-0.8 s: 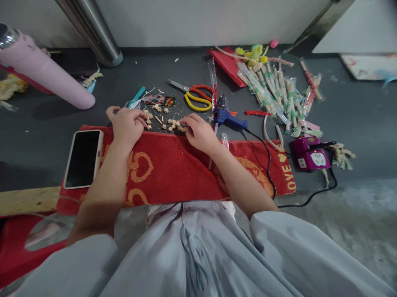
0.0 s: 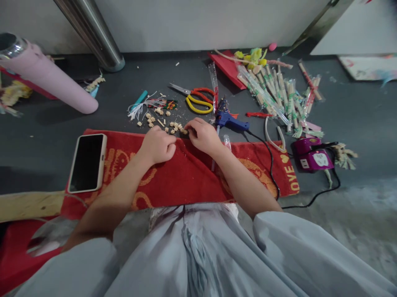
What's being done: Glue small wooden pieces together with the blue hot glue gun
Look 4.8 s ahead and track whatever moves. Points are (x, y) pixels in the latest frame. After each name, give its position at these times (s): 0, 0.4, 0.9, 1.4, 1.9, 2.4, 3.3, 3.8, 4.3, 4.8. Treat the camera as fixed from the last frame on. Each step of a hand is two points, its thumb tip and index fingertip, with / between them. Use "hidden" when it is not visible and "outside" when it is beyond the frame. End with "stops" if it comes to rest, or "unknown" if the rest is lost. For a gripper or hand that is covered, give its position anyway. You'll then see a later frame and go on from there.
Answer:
left hand: (172, 145)/(167, 151) (178, 151)/(175, 156) (180, 149)/(175, 154) (180, 147)/(174, 153) (174, 139)/(175, 130) stops
right hand: (192, 131)/(184, 131) (191, 131)/(184, 130) (183, 136)/(184, 130) (185, 131)/(183, 129) (179, 134)/(178, 132) (180, 133)/(176, 131) stops

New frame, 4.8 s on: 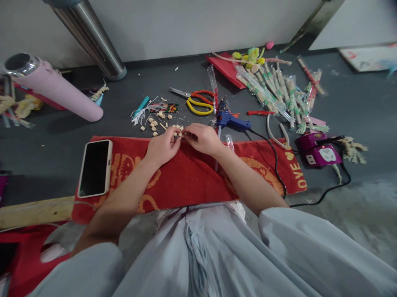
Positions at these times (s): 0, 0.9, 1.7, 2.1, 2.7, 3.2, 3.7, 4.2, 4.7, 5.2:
left hand: (178, 139)/(179, 134) (177, 139)/(178, 133) (177, 137)/(179, 133) (179, 137)/(181, 131) (167, 130)/(164, 131) (171, 133)/(168, 133) (174, 135)/(172, 133) (176, 137)/(175, 131) stops
right hand: (184, 136)/(181, 135) (184, 135)/(181, 135) (184, 135)/(183, 135) (185, 134)/(182, 134) (192, 132)/(188, 132) (185, 135)/(185, 133) stops

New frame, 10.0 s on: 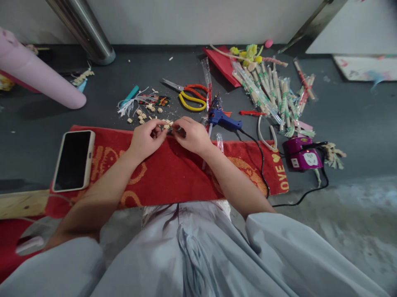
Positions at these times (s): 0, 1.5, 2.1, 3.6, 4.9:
blue hot glue gun: (220, 118) (218, 117) (214, 107) (208, 105) (203, 108)
clear and red plastic wrapper: (208, 80) (208, 80) (210, 84) (177, 97) (174, 103)
right hand: (176, 131)/(172, 131) (223, 124)/(221, 115) (217, 117)/(217, 105) (202, 96)/(197, 112) (196, 99)/(196, 116)

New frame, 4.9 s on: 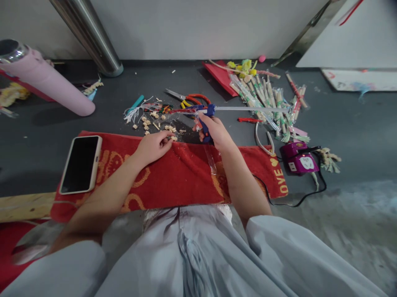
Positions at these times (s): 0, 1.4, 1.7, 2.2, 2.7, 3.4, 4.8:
blue hot glue gun: (204, 115) (197, 117) (198, 117) (203, 113) (204, 113) (203, 114) (248, 99)
small wooden piece: (173, 138) (174, 140) (174, 140) (174, 140) (170, 131) (174, 136) (182, 132)
clear and red plastic wrapper: (178, 111) (177, 117) (178, 117) (179, 111) (183, 111) (182, 114) (181, 124)
left hand: (171, 141)/(173, 137) (173, 143)/(175, 141) (173, 143)/(175, 140) (172, 143)/(174, 140) (170, 135)/(171, 132) (175, 137)/(175, 136) (185, 134)/(183, 133)
right hand: (198, 107)/(198, 122) (187, 122)/(191, 133) (189, 121)/(192, 130) (193, 117)/(196, 123) (191, 128)/(198, 125) (189, 130)/(195, 124) (229, 104)/(235, 100)

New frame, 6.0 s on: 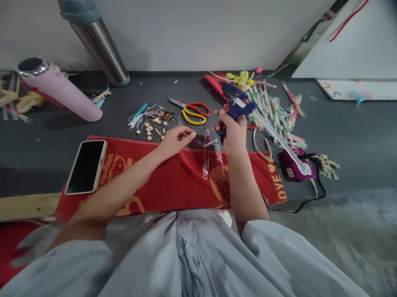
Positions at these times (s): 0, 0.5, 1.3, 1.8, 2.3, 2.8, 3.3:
blue hot glue gun: (237, 106) (200, 121) (198, 124) (198, 120) (199, 116) (199, 115) (203, 116)
small wooden piece: (193, 134) (168, 133) (169, 135) (162, 129) (164, 134) (169, 137) (158, 126)
left hand: (195, 136)/(195, 136) (172, 133)/(170, 132) (172, 136)/(171, 136) (166, 131)/(163, 131) (166, 138)/(163, 134) (169, 142)/(168, 138) (161, 127)/(159, 124)
right hand: (218, 110)/(225, 110) (191, 137)/(191, 134) (191, 136)/(198, 141) (192, 135)/(192, 132) (188, 126)/(195, 128) (187, 123)/(191, 124) (192, 121)/(195, 128)

